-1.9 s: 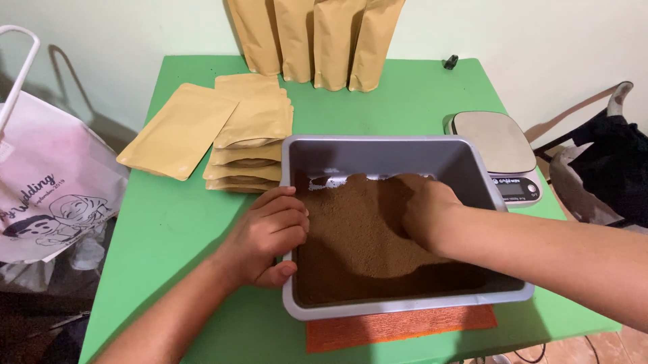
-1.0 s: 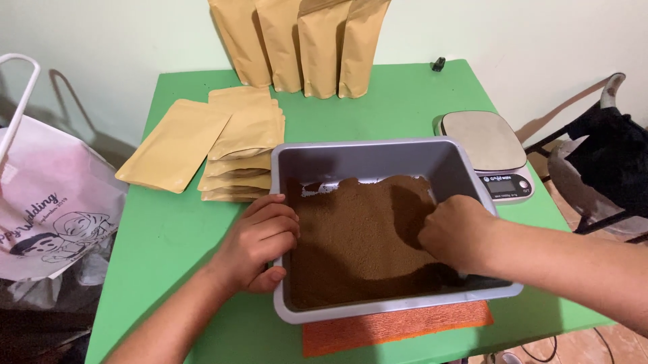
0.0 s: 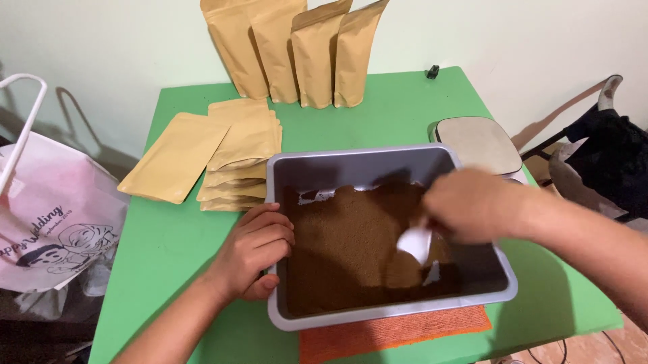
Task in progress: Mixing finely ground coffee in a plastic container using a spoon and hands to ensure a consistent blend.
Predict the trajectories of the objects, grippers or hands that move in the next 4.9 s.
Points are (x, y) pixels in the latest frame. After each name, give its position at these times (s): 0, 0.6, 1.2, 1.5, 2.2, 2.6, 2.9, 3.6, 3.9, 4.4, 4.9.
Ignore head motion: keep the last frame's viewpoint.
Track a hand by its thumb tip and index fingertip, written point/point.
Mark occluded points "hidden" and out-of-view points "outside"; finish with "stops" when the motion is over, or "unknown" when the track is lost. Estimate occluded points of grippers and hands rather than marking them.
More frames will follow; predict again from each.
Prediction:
small white plastic spoon: (415, 243) (419, 201) (433, 210) (412, 178) (420, 196) (420, 194) (422, 194) (422, 251) (418, 195) (315, 192) (300, 194)
right hand: (436, 226)/(454, 222) (446, 215)/(447, 231) (475, 195)/(470, 216) (437, 177)/(431, 187) (449, 205)/(455, 214) (447, 198)/(444, 207) (451, 209)/(452, 216) (452, 239)/(438, 245) (439, 226)/(442, 225) (333, 185)/(342, 187) (317, 184)/(320, 192)

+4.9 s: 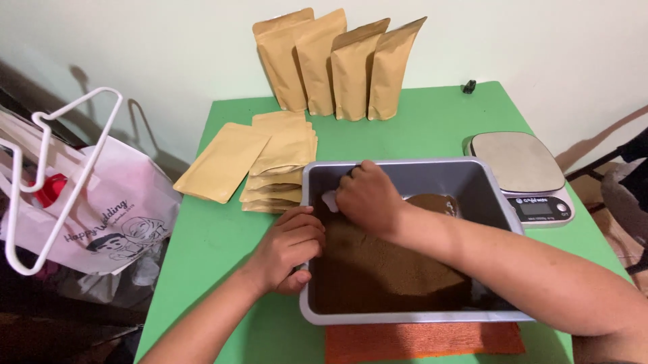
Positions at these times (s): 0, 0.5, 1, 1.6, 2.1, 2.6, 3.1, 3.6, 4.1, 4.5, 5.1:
small white plastic spoon: (331, 200) (359, 257) (334, 241) (344, 199) (337, 201) (330, 204) (332, 193) (330, 197) (331, 192) (335, 213) (335, 205)
left hand: (310, 281)/(315, 259) (307, 279)/(314, 259) (308, 278)/(316, 261) (307, 279)/(315, 261) (307, 278)/(315, 260) (307, 278)/(315, 260) (306, 279)/(316, 260) (303, 279)/(326, 250) (296, 275)/(323, 206) (295, 276)/(324, 208) (293, 279)/(324, 215)
right hand: (348, 192)/(350, 200) (356, 250)/(357, 262) (341, 251)/(339, 258) (364, 187)/(364, 193) (382, 189)/(388, 203) (350, 192)/(356, 202) (362, 202)/(362, 206) (356, 198)/(347, 195) (363, 195)/(354, 191) (359, 213)/(363, 218) (360, 195)/(360, 199)

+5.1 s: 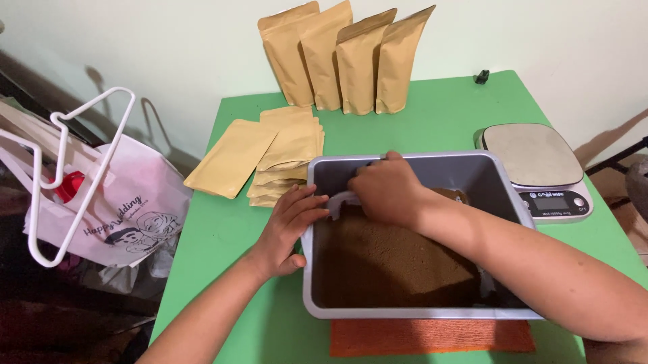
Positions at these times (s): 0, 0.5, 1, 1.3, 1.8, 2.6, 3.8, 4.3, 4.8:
small white plastic spoon: (341, 200) (337, 207) (335, 209) (332, 243) (335, 218) (343, 207) (373, 207) (390, 239) (344, 254)
right hand: (366, 189)/(366, 194) (363, 211)/(364, 219) (357, 209)/(356, 211) (351, 229)/(357, 234) (348, 213)/(356, 211) (360, 196)/(364, 198) (386, 189)/(399, 189) (383, 250)/(385, 250) (340, 250)/(348, 259)

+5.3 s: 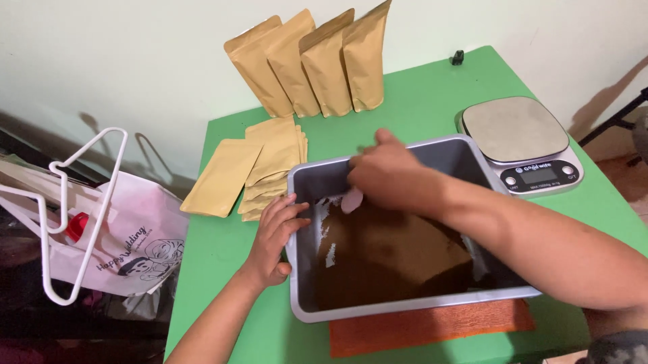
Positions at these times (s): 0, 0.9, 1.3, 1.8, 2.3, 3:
small white plastic spoon: (352, 199) (328, 238) (370, 225) (342, 253) (354, 188) (389, 180)
right hand: (365, 178)/(368, 186) (341, 223)/(347, 220) (374, 216)/(366, 225) (348, 258)/(355, 262) (368, 173)/(369, 174) (408, 165)/(408, 167)

